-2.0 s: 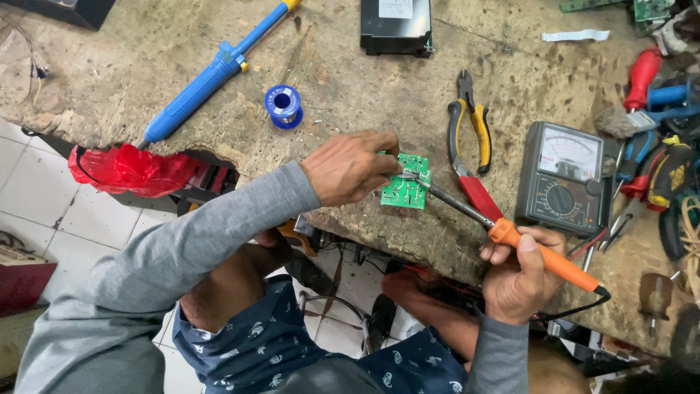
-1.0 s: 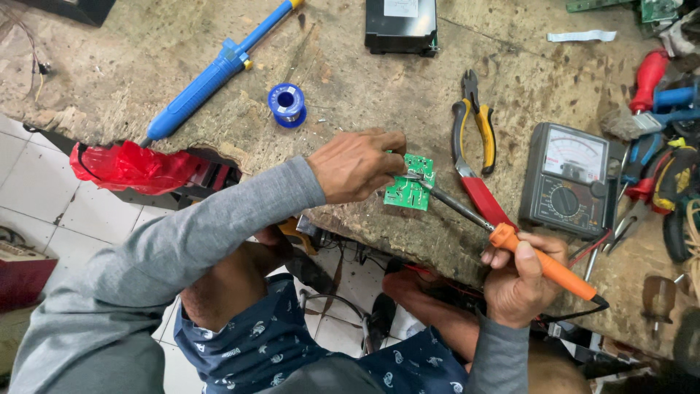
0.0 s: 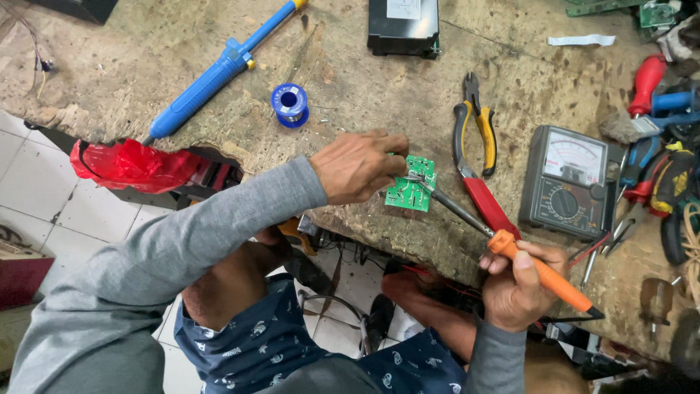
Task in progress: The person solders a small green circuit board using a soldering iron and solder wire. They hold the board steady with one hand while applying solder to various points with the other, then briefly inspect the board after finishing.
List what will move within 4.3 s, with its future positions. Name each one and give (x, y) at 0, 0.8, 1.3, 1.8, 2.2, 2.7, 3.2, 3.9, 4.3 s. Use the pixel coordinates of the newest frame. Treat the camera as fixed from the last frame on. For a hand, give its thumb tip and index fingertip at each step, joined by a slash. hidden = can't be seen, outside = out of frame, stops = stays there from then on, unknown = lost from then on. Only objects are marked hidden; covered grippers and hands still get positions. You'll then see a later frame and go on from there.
right hand: (521, 256)/(525, 250) (507, 262)/(515, 255) (514, 262)/(524, 257) (518, 262)/(524, 255) (518, 260)/(523, 254) (517, 258)/(521, 253) (513, 260)/(523, 255) (517, 259)/(523, 254) (527, 268)/(535, 259)

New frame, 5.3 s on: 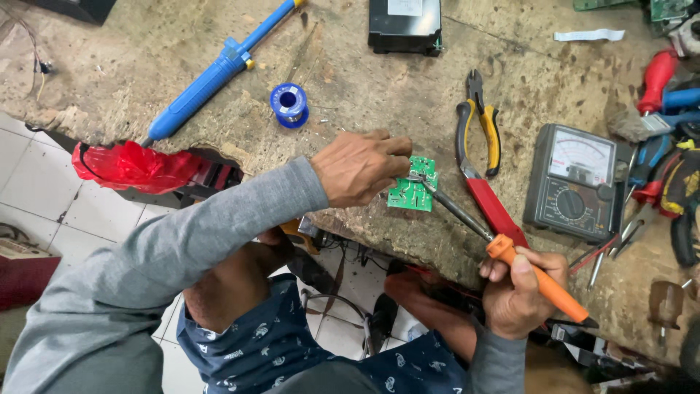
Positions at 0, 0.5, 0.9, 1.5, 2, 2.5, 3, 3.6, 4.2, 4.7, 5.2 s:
orange-handled soldering iron: (502, 248) (500, 249) (523, 257) (521, 259) (485, 235) (500, 263) (495, 254) (494, 254) stops
left hand: (396, 182)/(395, 176) (394, 185)/(394, 178) (395, 185)/(398, 175) (388, 183)/(398, 171) (401, 175)/(398, 164) (407, 167)/(394, 171) stops
right hand: (522, 260)/(526, 257) (519, 261)/(524, 257) (545, 274)/(548, 265) (544, 277)/(546, 266) (471, 266)/(486, 243) (525, 287)/(515, 273) (517, 270)/(507, 259) (513, 271)/(505, 262) (513, 272)/(505, 265) (509, 275)/(503, 267) (506, 275)/(502, 268)

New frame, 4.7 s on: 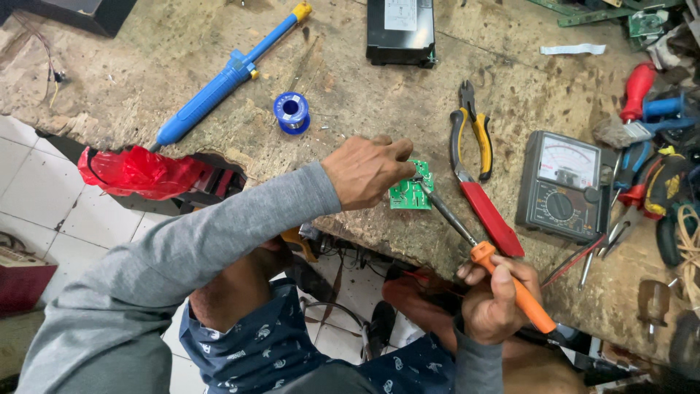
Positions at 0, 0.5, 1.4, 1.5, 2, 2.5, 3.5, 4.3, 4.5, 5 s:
orange-handled soldering iron: (483, 255) (482, 254) (485, 255) (486, 256) (503, 265) (502, 264) (475, 177) (453, 169) stops
small green circuit board: (410, 186) (410, 186) (410, 186) (410, 186) (410, 186) (410, 186) (410, 178) (396, 177) stops
blue solder wire spool: (292, 113) (292, 113) (292, 113) (292, 113) (292, 113) (292, 113) (292, 105) (382, 205) (387, 214) (390, 216)
left hand: (397, 170)/(393, 176) (399, 170)/(395, 175) (398, 170)/(397, 175) (400, 169)/(396, 176) (394, 174)/(392, 175) (394, 157)/(397, 153) (310, 123)/(290, 91) (397, 207)/(395, 186) (409, 209)/(399, 199) (408, 209)/(401, 202)
right hand: (501, 272)/(496, 265) (499, 271)/(495, 265) (504, 272)/(497, 264) (502, 273)/(499, 266) (521, 285)/(516, 276) (521, 286)/(516, 275) (420, 203)/(458, 180) (397, 204)/(437, 172) (398, 204)/(436, 175) (407, 202)/(433, 178)

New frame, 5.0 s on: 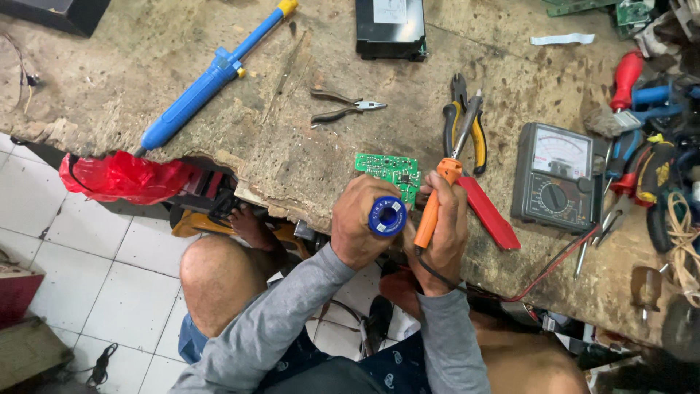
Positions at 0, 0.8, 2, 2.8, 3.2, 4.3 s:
orange-handled soldering iron: (448, 171) (485, 235) (476, 256) stops
right hand: (404, 202)/(429, 177) (474, 262)/(489, 250) (494, 275)/(495, 264) (491, 272)/(494, 265) (484, 273)/(491, 266) (481, 273)/(487, 265)

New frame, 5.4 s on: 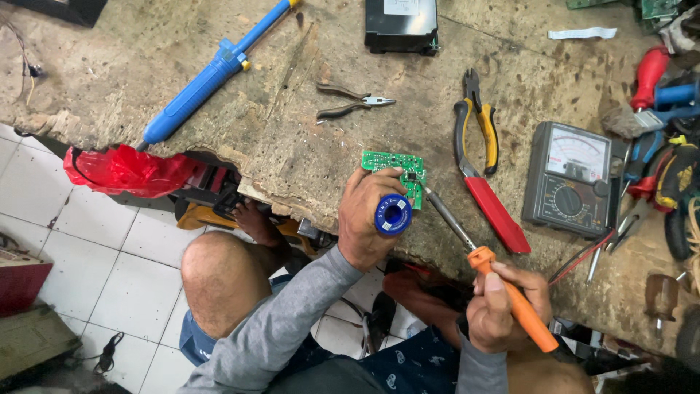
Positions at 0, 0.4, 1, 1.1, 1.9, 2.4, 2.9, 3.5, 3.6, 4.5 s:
orange-handled soldering iron: (482, 259) (478, 259) (464, 203) (462, 194) (472, 218) (510, 277) (499, 268) (494, 268) stops
small green circuit board: (398, 174) (397, 175) (399, 177) (400, 177) (394, 192) (395, 182) stops
blue solder wire spool: (393, 214) (395, 213) (378, 209) (377, 209) (388, 240) stops
left hand: (415, 205)/(400, 199) (414, 202)/(402, 198) (407, 200)/(393, 198) (405, 199)/(389, 198) (406, 221)/(397, 226) (411, 221)/(398, 220) stops
right hand: (494, 279)/(500, 270) (490, 278)/(496, 269) (419, 227)/(446, 208) (418, 218)/(445, 199) (433, 235)/(456, 227) (534, 296)/(534, 284) (521, 284)/(522, 273) (515, 284)/(514, 272) (515, 284)/(514, 273) (509, 289)/(514, 279)

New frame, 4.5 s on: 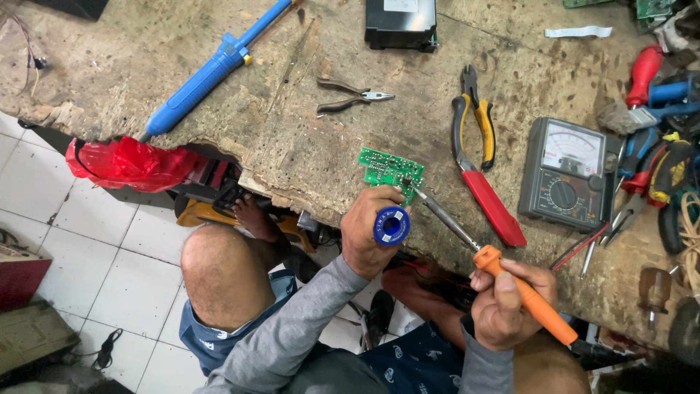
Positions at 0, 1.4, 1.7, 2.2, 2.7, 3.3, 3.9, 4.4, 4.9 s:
orange-handled soldering iron: (488, 259) (503, 263) (492, 260) (485, 257) (472, 163) (467, 153) (471, 182) (511, 193) (498, 234)
blue solder wire spool: (390, 225) (388, 223) (389, 223) (388, 223) (380, 209) (380, 195) (380, 215) (355, 170) (364, 160)
left hand: (411, 211)/(398, 208) (408, 207)/(396, 204) (408, 207)/(395, 204) (408, 207)/(394, 205) (402, 191)/(389, 196) (401, 183)/(390, 183) (408, 222)/(402, 202) (378, 184)/(367, 161) (388, 168)/(382, 146)
right hand: (505, 278)/(510, 269) (523, 285)/(525, 271) (508, 280)/(515, 269) (500, 276)/(506, 266) (420, 198)/(463, 168) (413, 188)/(459, 156) (425, 213)/(462, 195) (476, 216)/(508, 209) (518, 246)/(518, 238)

